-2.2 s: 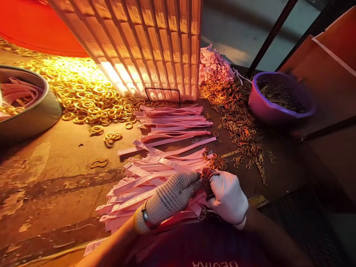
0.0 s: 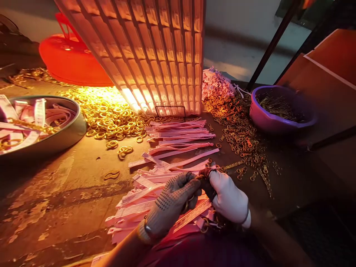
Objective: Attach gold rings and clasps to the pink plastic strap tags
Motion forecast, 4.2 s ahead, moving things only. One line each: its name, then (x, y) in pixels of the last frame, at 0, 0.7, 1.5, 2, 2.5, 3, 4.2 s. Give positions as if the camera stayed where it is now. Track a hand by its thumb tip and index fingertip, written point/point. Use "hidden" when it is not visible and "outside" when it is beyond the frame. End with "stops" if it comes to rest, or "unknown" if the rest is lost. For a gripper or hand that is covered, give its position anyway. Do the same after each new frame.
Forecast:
pink plastic strap tag: (192, 159) (189, 159) (201, 166) (188, 197) (183, 203) hidden hidden
handful of gold rings: (188, 200) (191, 196) (193, 190) (179, 197) (166, 203) (152, 209) outside
gold metal clasp: (201, 176) (230, 167) (211, 175) (200, 190) (193, 200) hidden hidden
gold metal clasp: hidden hidden hidden hidden hidden (241, 172) (209, 221)
left hand: (201, 180)/(198, 194) (217, 155)/(216, 158) (213, 172)/(201, 184) (197, 195)/(192, 210) (184, 206)/(184, 210) (163, 186)/(170, 185) (199, 232)/(202, 222)
right hand: (212, 188)/(203, 179) (230, 172)/(225, 171) (218, 185)/(212, 184) (215, 206)/(203, 197) (195, 208)/(198, 202) (245, 179)/(240, 180) (204, 230)/(206, 215)

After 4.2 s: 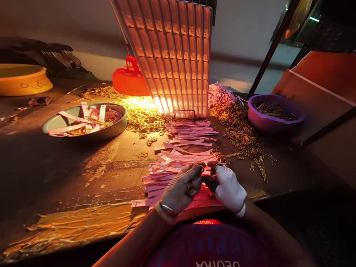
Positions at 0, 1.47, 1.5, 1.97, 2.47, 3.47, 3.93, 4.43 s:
pink plastic strap tag: (192, 144) (192, 144) (192, 144) (188, 139) (187, 148) (190, 154) (191, 153) (186, 167)
handful of gold rings: (192, 187) (197, 155) (197, 155) hidden hidden hidden hidden hidden
gold metal clasp: (209, 169) (212, 148) (216, 148) (220, 145) (202, 153) (202, 159) (203, 160) (205, 165)
left hand: (202, 165)/(204, 169) (210, 142)/(205, 150) (211, 142)/(206, 149) (212, 142)/(209, 144) (202, 150)/(197, 159) (204, 162)/(202, 167) (203, 161)/(199, 172) (183, 162)/(182, 160)
right hand: (205, 177)/(207, 171) (215, 151)/(214, 154) (218, 150)/(216, 152) (222, 152)/(217, 145) (206, 159)/(204, 158) (208, 166)/(205, 165) (210, 169)/(207, 167) (207, 170)/(207, 170)

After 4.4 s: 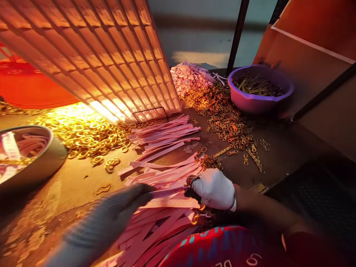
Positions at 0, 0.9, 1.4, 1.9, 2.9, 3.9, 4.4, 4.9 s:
pink plastic strap tag: (164, 152) (164, 152) (164, 152) (164, 152) hidden (172, 174) (176, 200) hidden
handful of gold rings: hidden (164, 205) (169, 198) hidden hidden hidden hidden hidden
gold metal clasp: hidden (229, 151) (178, 179) (181, 186) (193, 172) (188, 185) (188, 195) hidden
left hand: (155, 198)/(155, 191) (175, 182)/(179, 187) (182, 192)/(175, 165) (182, 189)/(179, 206) unknown
right hand: (194, 191)/(194, 189) (234, 159)/(228, 155) (177, 193)/(173, 179) (192, 194)/(186, 187) (195, 183)/(190, 180) (198, 197)/(194, 193) (189, 204)/(191, 198) (226, 164)/(223, 163)

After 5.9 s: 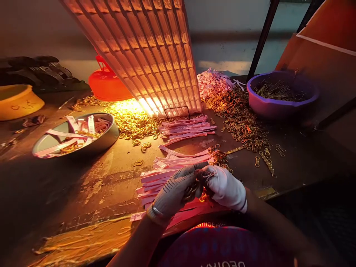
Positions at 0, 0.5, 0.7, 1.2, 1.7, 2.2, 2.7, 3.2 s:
handful of gold rings: (191, 191) (187, 193) (192, 191) (183, 183) hidden hidden hidden hidden
gold metal clasp: (200, 175) (204, 170) (206, 165) (214, 150) (196, 159) (197, 156) (222, 144) (218, 142)
left hand: (202, 171)/(208, 169) (198, 175)/(199, 178) (199, 174)/(200, 165) (187, 168)/(194, 160) (193, 165)/(191, 175) (193, 152)/(190, 161) (203, 138)/(204, 137) (199, 138)/(204, 136)
right hand: (202, 183)/(195, 187) (204, 171)/(205, 160) (204, 171)/(204, 158) (209, 153)/(210, 145) (199, 165)/(193, 158) (200, 160)/(204, 163) (220, 146)/(217, 146) (220, 148)/(217, 145)

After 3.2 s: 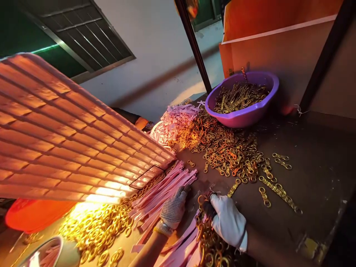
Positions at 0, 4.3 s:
left hand: (185, 197)/(192, 187) (169, 234)/(176, 234)
right hand: (211, 209)/(206, 206) (172, 224)/(162, 222)

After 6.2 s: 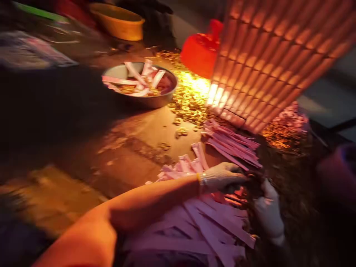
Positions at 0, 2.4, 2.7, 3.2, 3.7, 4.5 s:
pink plastic strap tag: (227, 155) hidden (233, 157) (234, 157) (240, 158) (248, 175)
gold metal clasp: (253, 178) (257, 174) (254, 176) (246, 176) (250, 176) (259, 187)
right hand: (248, 181)/(245, 171) (258, 186)/(251, 177) (250, 189)/(244, 181) (245, 192)/(239, 184) (250, 190)/(244, 182) (262, 166)/(259, 168)

